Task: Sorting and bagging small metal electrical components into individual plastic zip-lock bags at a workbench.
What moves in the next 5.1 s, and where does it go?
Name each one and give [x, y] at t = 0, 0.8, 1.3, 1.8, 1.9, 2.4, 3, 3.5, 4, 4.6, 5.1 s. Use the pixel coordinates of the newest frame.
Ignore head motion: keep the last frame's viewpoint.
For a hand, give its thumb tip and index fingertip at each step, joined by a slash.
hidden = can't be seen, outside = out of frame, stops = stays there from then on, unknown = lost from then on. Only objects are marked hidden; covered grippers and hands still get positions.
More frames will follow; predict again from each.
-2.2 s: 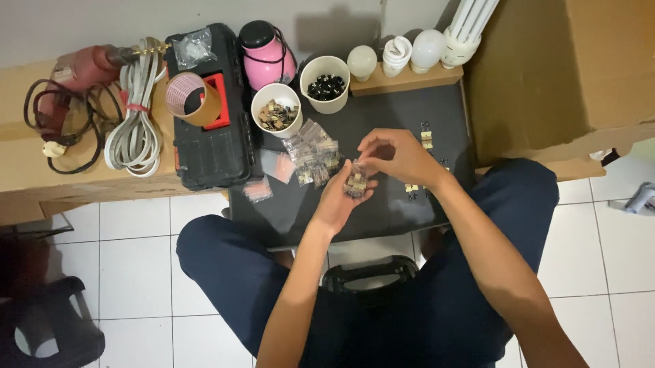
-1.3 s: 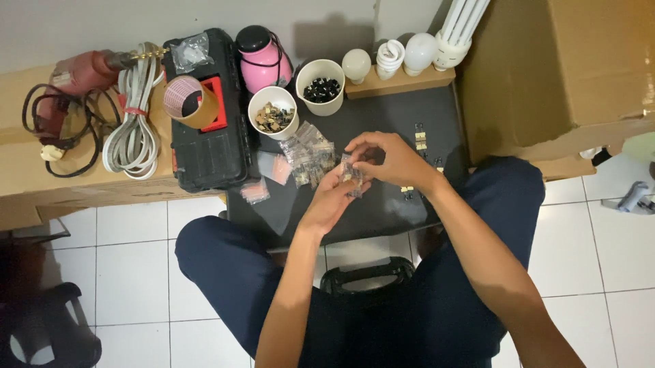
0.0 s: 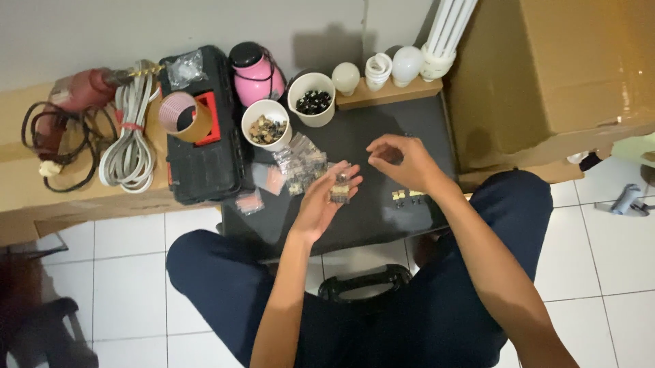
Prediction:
small brass and black component: [395, 196] [395, 196] [395, 196] [395, 196] [395, 196] [393, 199] [355, 163] [354, 164] [345, 174] hidden hidden
left hand: [336, 176]/[346, 163] [334, 186]/[328, 157] [337, 185]/[331, 154] [315, 167]/[335, 156] [315, 166]/[336, 155] [317, 167]/[336, 156] [322, 171]/[342, 163] [330, 174]/[349, 168] [333, 175]/[350, 173] [335, 176]/[352, 168] [348, 189]/[357, 170]
right hand: [371, 162]/[369, 150] [390, 179]/[383, 169] [405, 192]/[398, 181] [400, 205]/[397, 190] [402, 206]/[398, 190] [396, 211]/[390, 198] [366, 167]/[371, 157] [359, 163]/[367, 158] [343, 176]/[350, 168] [346, 179]/[348, 169] [348, 183]/[346, 170]

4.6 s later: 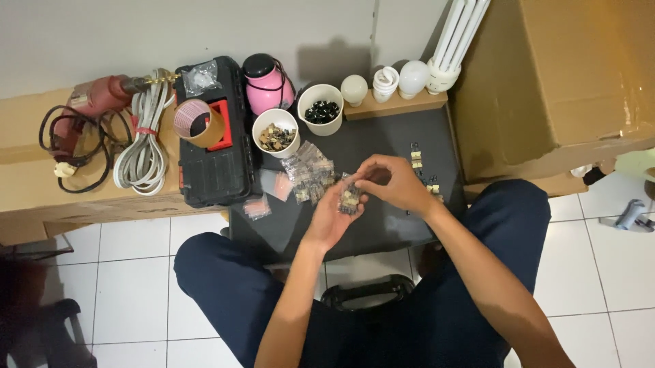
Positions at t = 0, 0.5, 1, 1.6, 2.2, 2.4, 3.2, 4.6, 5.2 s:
clear zip-lock bag of metal components: [350, 196] [353, 196] [355, 197] [360, 203] [365, 212] [365, 212] [362, 206] stops
left hand: [343, 183]/[359, 175] [356, 196]/[364, 178] [357, 198]/[367, 184] [361, 201]/[376, 188] [369, 211]/[381, 197] [371, 213]/[383, 196] [367, 205]/[375, 183] [363, 210]/[364, 180] [365, 209]/[371, 180]
right hand: [354, 185]/[356, 176] [356, 189]/[354, 177] [357, 188]/[354, 174] [364, 185]/[356, 172] [373, 203]/[357, 181] [373, 202]/[366, 189] [366, 202]/[356, 179] [362, 200]/[348, 182] [363, 194]/[365, 183]

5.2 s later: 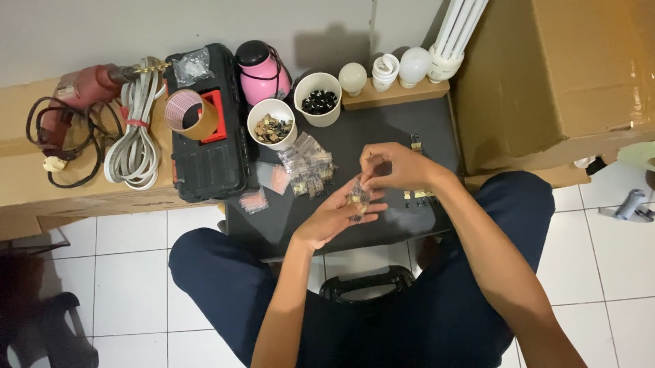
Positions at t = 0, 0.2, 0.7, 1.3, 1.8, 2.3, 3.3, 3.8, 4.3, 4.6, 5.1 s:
clear zip-lock bag of metal components: [358, 201] [359, 201] [359, 205] [355, 203] [351, 192] [348, 185] [357, 189] stops
small brass and black component: [407, 195] [407, 195] [407, 195] hidden hidden [414, 198] [392, 174] [370, 171] [364, 175] [362, 176] [358, 178]
left hand: [363, 203]/[370, 174] [363, 204]/[371, 177] [364, 208]/[371, 174] [356, 190]/[366, 172] [339, 174]/[359, 166] [330, 168]/[350, 158] [344, 175]/[363, 167] [349, 179]/[367, 173] [348, 177]/[371, 178] [350, 178]/[369, 180] [345, 176]/[365, 172]
right hand: [362, 188]/[363, 177] [360, 188]/[359, 174] [359, 191]/[359, 182] [358, 193]/[352, 182] [363, 177]/[359, 161] [406, 203]/[408, 199] [397, 181]/[398, 179] [376, 174]/[370, 168] [367, 175]/[364, 171] [363, 174]/[363, 167] [359, 172]/[360, 169]

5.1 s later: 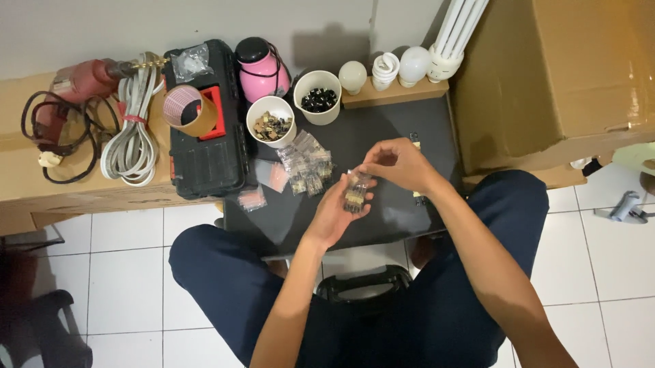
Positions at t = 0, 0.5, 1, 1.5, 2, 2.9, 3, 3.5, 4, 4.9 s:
clear zip-lock bag of metal components: [356, 192] [351, 190] [351, 191] [355, 188] [356, 188] [341, 180] [340, 181] [329, 187] [297, 187] [286, 199]
left hand: [345, 174]/[365, 171] [340, 171]/[357, 167] [343, 174]/[354, 165] [358, 186]/[365, 164] [358, 186]/[364, 166] [339, 175]/[344, 167] [337, 175]/[344, 174] [325, 172]/[330, 171] [291, 175]/[297, 179] [286, 192]/[288, 192]
right hand: [360, 170]/[360, 167] [348, 171]/[345, 172] [349, 184]/[345, 176] [358, 181]/[354, 177] [358, 181]/[353, 178] [345, 181]/[346, 176] [344, 182]/[344, 179] [330, 175]/[327, 171] [300, 174]/[299, 173] [288, 189]/[288, 189]

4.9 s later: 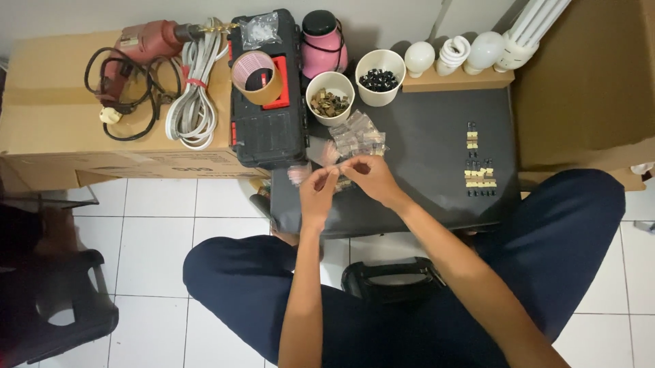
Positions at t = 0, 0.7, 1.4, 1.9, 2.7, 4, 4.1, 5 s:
clear zip-lock bag of metal components: [341, 177] [355, 172] stops
empty clear zip-lock bag: hidden hidden [328, 158] [373, 154] [426, 171] [413, 156] [416, 157] [415, 164]
left hand: [337, 171]/[337, 172] [327, 172]/[324, 167] [334, 167]/[320, 160] [365, 158]/[367, 164] [413, 158]/[411, 150] [401, 160]/[399, 155] [408, 163]/[407, 150] [425, 168]/[418, 147]
right hand: [342, 167]/[341, 168] [352, 152]/[351, 148] [330, 143]/[330, 143] [384, 137]/[392, 155] [432, 162]/[436, 159] [419, 159]/[419, 166] [420, 159]/[421, 166] [432, 159]/[431, 158]

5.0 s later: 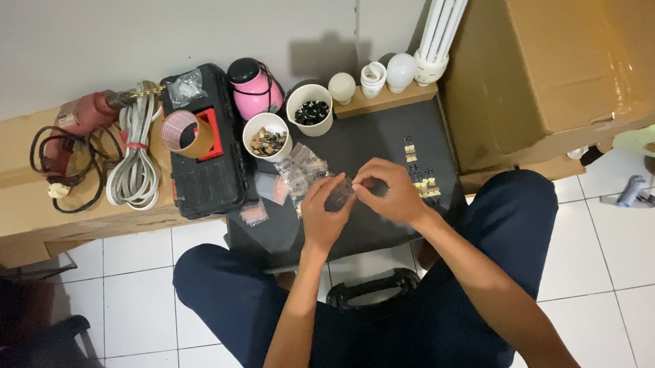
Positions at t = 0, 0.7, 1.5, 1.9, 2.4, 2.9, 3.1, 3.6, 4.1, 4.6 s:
empty clear zip-lock bag: [343, 192] [350, 189] [361, 187] [353, 203] [348, 208] [345, 210] [344, 200] stops
left hand: [356, 193]/[345, 174] [354, 195]/[345, 178] [334, 185]/[351, 180] [343, 186]/[362, 192] [343, 187]/[356, 188] [339, 189]/[352, 186] [331, 187]/[347, 181] [323, 186]/[344, 173] stops
right hand: [354, 186]/[353, 185] [360, 179]/[358, 181] [370, 170]/[367, 176] [354, 191]/[355, 195] [348, 198]/[351, 200] [345, 198]/[343, 196] [358, 169]/[354, 171] [415, 175]/[408, 170] [415, 184]/[410, 176] [412, 187]/[410, 177]

